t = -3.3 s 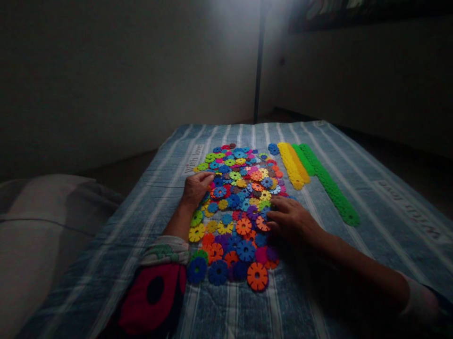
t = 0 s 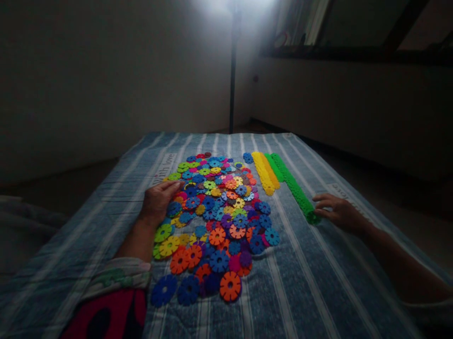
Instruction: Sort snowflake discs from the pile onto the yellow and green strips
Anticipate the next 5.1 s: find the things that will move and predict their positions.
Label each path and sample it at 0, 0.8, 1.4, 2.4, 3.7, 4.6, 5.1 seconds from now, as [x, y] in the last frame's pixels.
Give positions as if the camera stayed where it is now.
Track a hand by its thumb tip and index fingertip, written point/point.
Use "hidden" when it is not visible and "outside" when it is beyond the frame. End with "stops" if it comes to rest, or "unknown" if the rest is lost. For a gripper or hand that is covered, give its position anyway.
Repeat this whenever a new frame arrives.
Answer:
large green snowflake disc: [314, 217] [315, 222] [316, 226] stops
right hand: [312, 209]/[314, 214] [267, 212]/[265, 216] [191, 230]/[189, 221] [182, 213]/[184, 214] [171, 223]/[176, 222] unknown

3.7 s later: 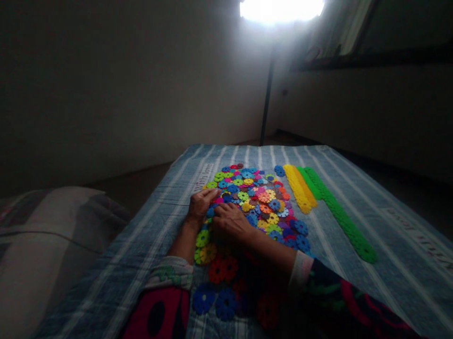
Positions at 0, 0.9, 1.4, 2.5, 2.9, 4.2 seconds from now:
small green snowflake disc: hidden hidden [370, 234] [337, 205] [328, 197] [320, 197]

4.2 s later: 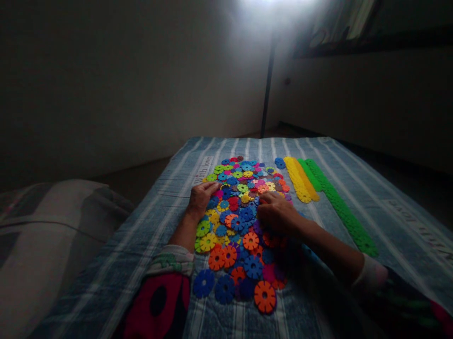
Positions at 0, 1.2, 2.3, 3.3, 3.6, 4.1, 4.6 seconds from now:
small yellow snowflake disc: [259, 200] [295, 191] [313, 196] [316, 199] [316, 199] hidden hidden
right hand: [261, 213]/[263, 218] [291, 192]/[291, 195] [307, 195]/[305, 199] [232, 235]/[234, 236] [238, 222]/[239, 226] [316, 192]/[315, 200] [322, 195]/[321, 202]

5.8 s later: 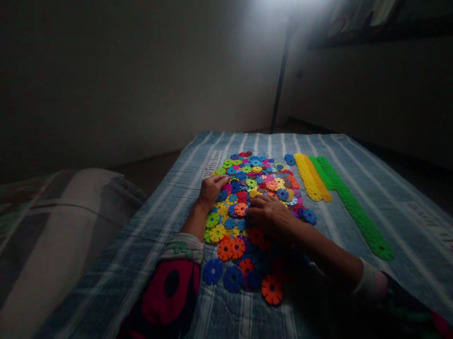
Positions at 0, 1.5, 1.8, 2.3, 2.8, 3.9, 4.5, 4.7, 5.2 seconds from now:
right hand: [252, 218]/[250, 218] [241, 222]/[240, 220] [236, 228]/[236, 225] [244, 227]/[247, 228] [241, 224]/[239, 222] [232, 206]/[231, 210] [333, 193]/[331, 201] [332, 194]/[332, 202] [306, 202]/[303, 207]

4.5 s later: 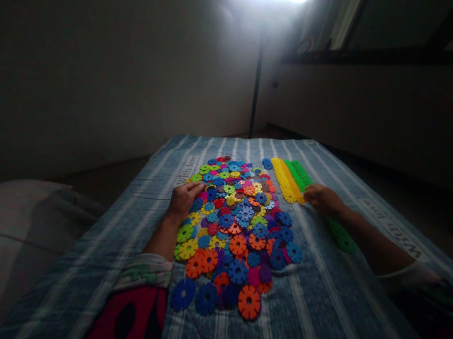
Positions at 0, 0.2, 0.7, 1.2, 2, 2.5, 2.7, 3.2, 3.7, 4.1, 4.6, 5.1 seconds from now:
small yellow snowflake disc: hidden hidden hidden hidden hidden hidden hidden hidden hidden hidden [243, 208] [295, 199]
right hand: [306, 197]/[306, 204] [306, 197]/[306, 206] [283, 207]/[281, 213] [242, 236]/[242, 243] [221, 244]/[221, 237] [217, 212]/[221, 209] [214, 219]/[220, 212] [241, 221]/[239, 226] [212, 252]/[215, 253] [214, 244]/[212, 246] [244, 208]/[241, 212] [293, 195]/[290, 199]

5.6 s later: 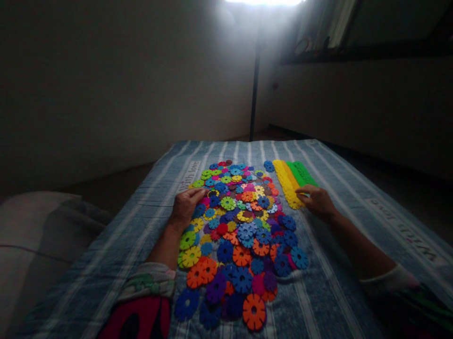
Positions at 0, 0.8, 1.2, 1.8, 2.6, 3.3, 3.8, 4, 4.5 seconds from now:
right hand: [298, 195]/[293, 195] [278, 240]/[275, 247] [279, 244]/[276, 249] [287, 239]/[282, 244] [252, 234]/[250, 226] [238, 211]/[241, 208] [227, 187]/[227, 192] [226, 185]/[223, 188] [234, 189]/[231, 193]

